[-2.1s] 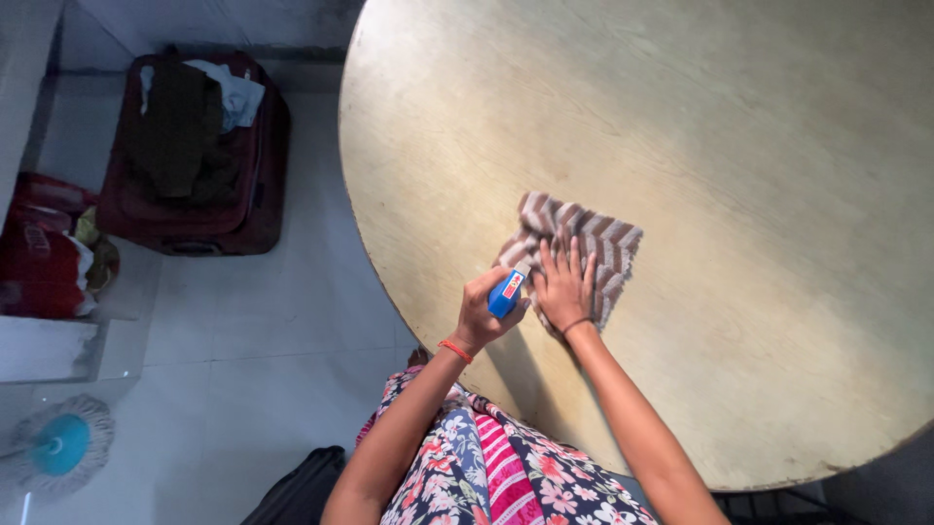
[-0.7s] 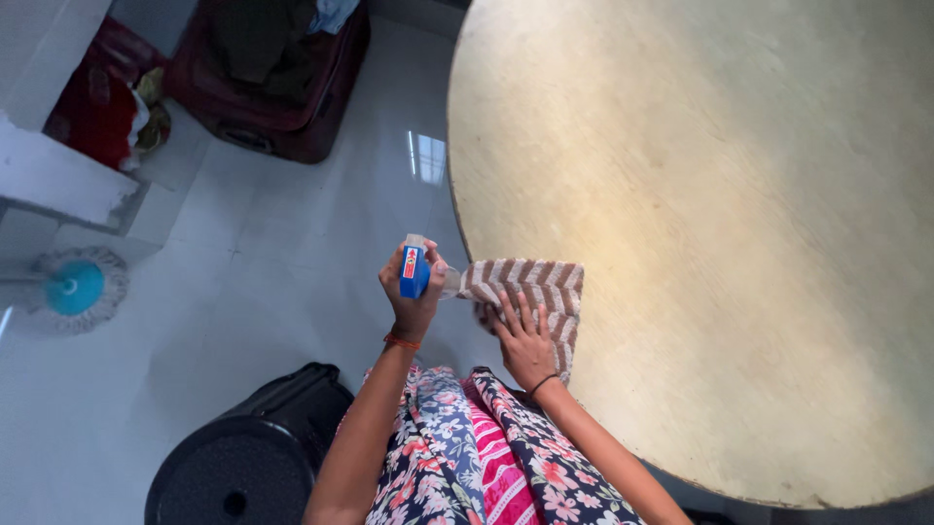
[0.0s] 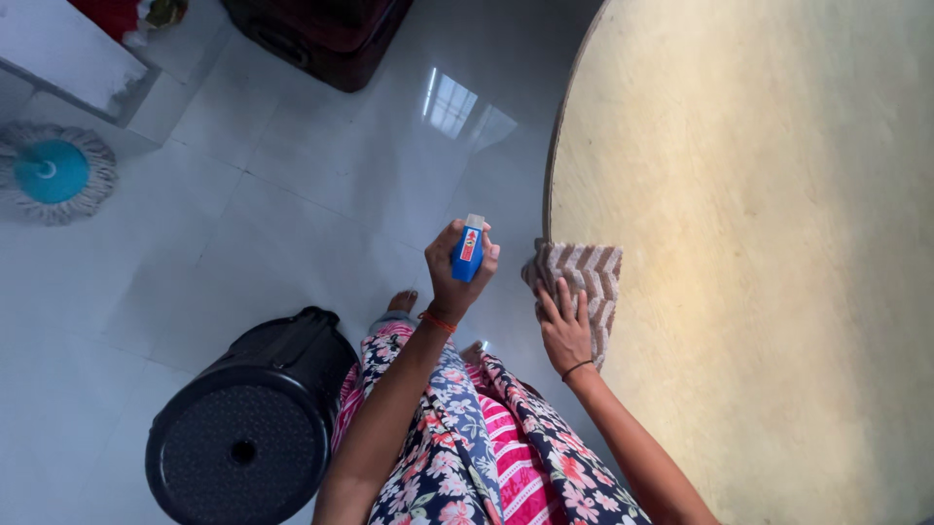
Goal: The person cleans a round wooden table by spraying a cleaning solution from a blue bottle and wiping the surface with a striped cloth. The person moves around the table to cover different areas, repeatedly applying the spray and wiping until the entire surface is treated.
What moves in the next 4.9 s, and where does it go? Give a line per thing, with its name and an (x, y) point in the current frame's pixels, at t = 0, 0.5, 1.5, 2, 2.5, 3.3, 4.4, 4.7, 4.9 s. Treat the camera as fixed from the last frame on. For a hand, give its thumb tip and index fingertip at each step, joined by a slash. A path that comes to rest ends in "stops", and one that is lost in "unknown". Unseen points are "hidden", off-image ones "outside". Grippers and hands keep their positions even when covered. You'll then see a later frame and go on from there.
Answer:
spray bottle with blue trigger head: (468, 251) (468, 224) (509, 200) (521, 200) (520, 203) (508, 220) (585, 295) (605, 326) (616, 341)
brown and white striped cloth: (578, 292) (574, 298) (600, 172) (595, 160) (563, 226) (539, 287) (579, 382) (599, 388) (684, 395)
left hand: (495, 246)/(486, 233) (494, 219)/(487, 202) (532, 196)/(520, 177) (542, 197)/(530, 176) (542, 205)/(532, 185) (532, 225)/(527, 205) (607, 309)/(606, 290) (627, 338)/(629, 320) (640, 350)/(639, 332)
right hand: (544, 315)/(542, 298) (544, 317)/(542, 307) (556, 179)/(562, 160) (545, 172)/(552, 151) (525, 250)/(525, 227) (499, 307)/(495, 292) (558, 406)/(545, 387) (570, 418)/(578, 388) (653, 400)/(672, 377)

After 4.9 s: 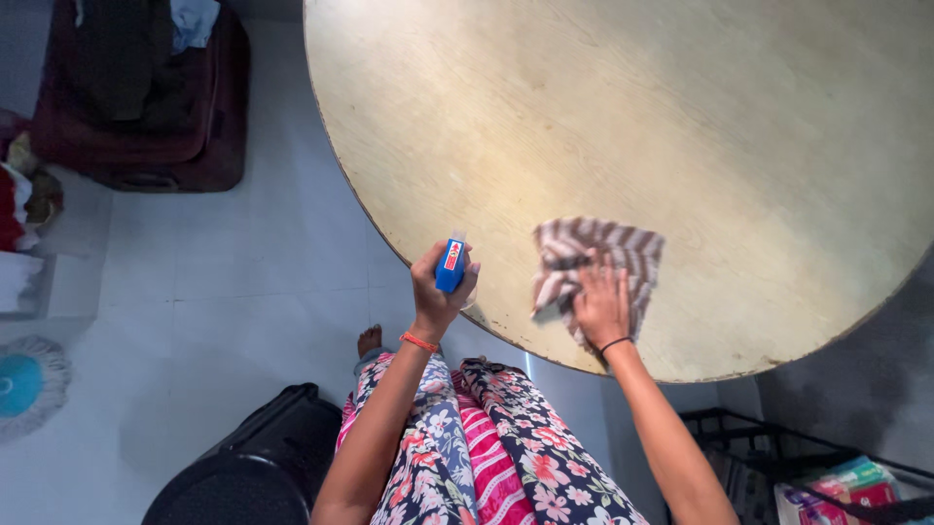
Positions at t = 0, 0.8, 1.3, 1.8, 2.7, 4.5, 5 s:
spray bottle with blue trigger head: (452, 267) (487, 226) (518, 155) (557, 100) (577, 70) stops
brown and white striped cloth: (598, 277) (521, 223) (547, 124) (639, 130) (637, 122) outside (648, 15)
left hand: (476, 263)/(467, 249) (512, 218)/(499, 205) (541, 151)/(528, 133) (578, 108)/(570, 92) (602, 70)/(594, 50) (593, 83)/(586, 59) (596, 80)/(592, 56)
right hand: (576, 297)/(580, 268) (496, 253)/(494, 215) (531, 144)/(529, 114) (605, 133)/(635, 108) (594, 121)/(626, 97) outside unknown

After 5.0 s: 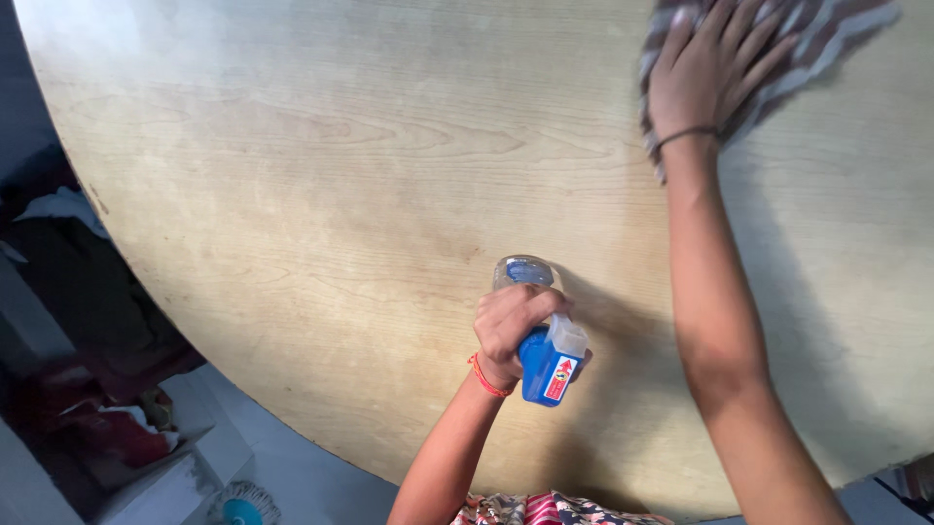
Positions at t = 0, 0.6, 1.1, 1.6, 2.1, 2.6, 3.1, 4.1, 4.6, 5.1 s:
spray bottle with blue trigger head: (541, 332) (416, 100) (379, 138) (400, 140) (435, 175) (400, 198) (447, 277) (439, 245) (456, 222) (445, 210)
brown and white striped cloth: (618, 53) (722, 45) (559, 65) (624, 110) (664, 79) (675, 181) (663, 261) (670, 35) outside outside
left hand: (592, 332)/(566, 296) (447, 71)/(414, 39) (417, 108)/(379, 72) (438, 116)/(390, 81) (475, 158)/(423, 127) (449, 187)/(408, 168) (483, 265)/(451, 251) (481, 234)/(441, 196) (508, 190)/(458, 148) (495, 185)/(448, 145)

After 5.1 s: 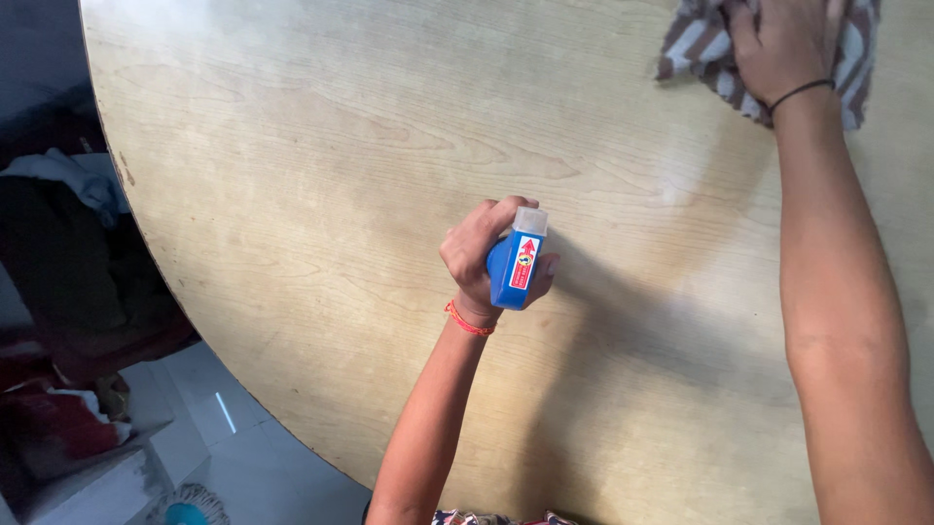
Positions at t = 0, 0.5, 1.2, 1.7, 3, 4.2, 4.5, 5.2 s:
spray bottle with blue trigger head: (515, 262) (507, 279) (503, 355) (494, 311) (509, 266) (524, 346) (542, 384) (537, 395)
brown and white striped cloth: (773, 47) (839, 181) (742, 318) (631, 238) outside (691, 305) (638, 331) (652, 278)
left hand: (561, 248)/(527, 210) (544, 269)/(514, 234) (533, 349)/(512, 330) (526, 307)/(500, 281) (550, 258)/(519, 217) (556, 349)/(534, 312) (566, 388)/(549, 352) (564, 395)/(544, 362)
right hand: (758, 11)/outside (792, 158)/(846, 124) (691, 294)/(736, 274) (601, 224)/(637, 189) outside (650, 315)/(676, 269) (600, 343)/(625, 299) (603, 281)/(636, 245)

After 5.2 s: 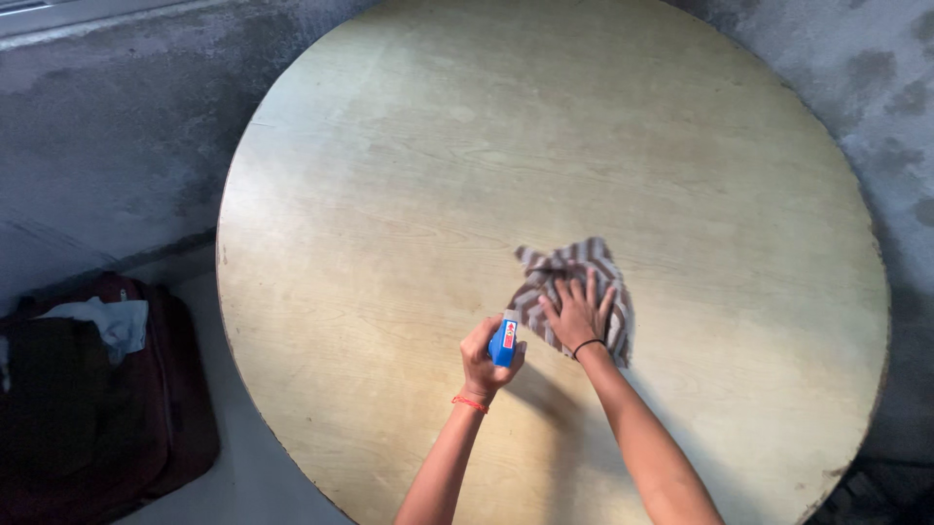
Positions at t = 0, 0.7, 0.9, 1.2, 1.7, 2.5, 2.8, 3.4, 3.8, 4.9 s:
spray bottle with blue trigger head: (504, 343) (515, 316) (519, 305) (518, 298) (517, 293) (522, 316) (531, 342) (582, 369) (607, 370) (735, 323)
brown and white striped cloth: (572, 296) (487, 233) (509, 205) (503, 194) (604, 190) (625, 353) (656, 377) (696, 379) (704, 368) (751, 279)
left hand: (521, 340)/(506, 316) (537, 317)/(521, 291) (542, 307)/(526, 283) (542, 297)/(526, 275) (537, 291)/(523, 270) (542, 320)/(528, 294) (551, 346)/(537, 318) (603, 372)/(591, 344) (628, 372)/(614, 343) (758, 325)/(737, 299)
right hand: (541, 301)/(559, 277) (463, 256)/(461, 224) (480, 206)/(490, 177) (482, 212)/(479, 184) (572, 185)/(596, 171) (603, 364)/(620, 354) (630, 375)/(655, 360) (668, 372)/(699, 359) (670, 360)/(696, 346) (728, 281)/(740, 254)

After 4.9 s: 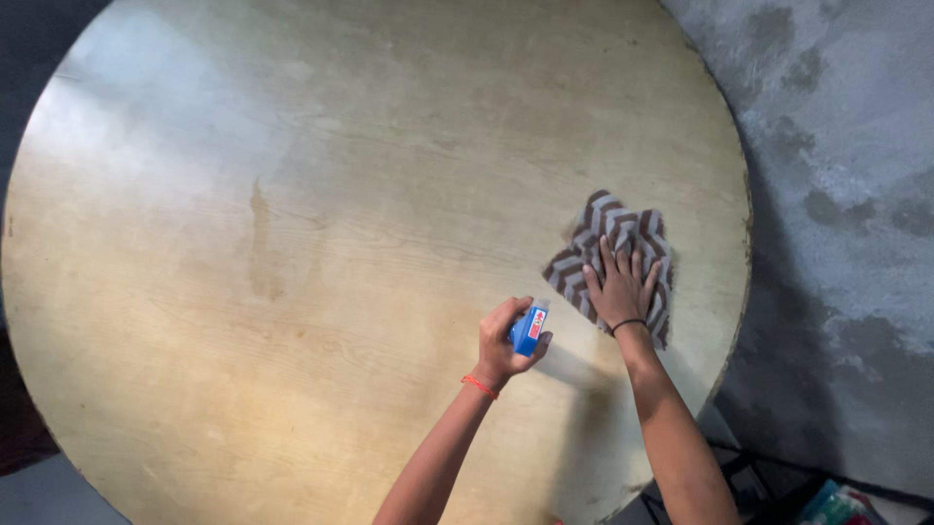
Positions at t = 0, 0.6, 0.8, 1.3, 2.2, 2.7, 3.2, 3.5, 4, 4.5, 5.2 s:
spray bottle with blue trigger head: (527, 330) (532, 354) (513, 371) (334, 417) (295, 416) (272, 405) (261, 407) (273, 398) (296, 400) (416, 453) (423, 475)
brown and white striped cloth: (613, 268) (633, 260) (627, 256) (590, 287) (272, 275) (233, 278) (243, 268) (255, 281) (416, 283) (530, 306) (544, 305)
left hand: (550, 332)/(533, 303) (556, 356)/(538, 329) (532, 368)/(514, 342) (342, 397)/(331, 392) (314, 398)/(291, 385) (301, 401)/(278, 383) (287, 407)/(267, 389) (297, 395)/(276, 377) (320, 382)/(296, 371) (442, 446)/(418, 415) (462, 456)/(438, 456)
right hand: (587, 270)/(606, 240) (606, 252)/(630, 228) (602, 248)/(622, 223) (558, 285)/(583, 257) (260, 309)/(245, 284) (209, 296)/(210, 282) (216, 301)/(219, 275) (248, 303)/(242, 277) (410, 316)/(411, 291) (504, 325)/(513, 294) (519, 317)/(533, 286)

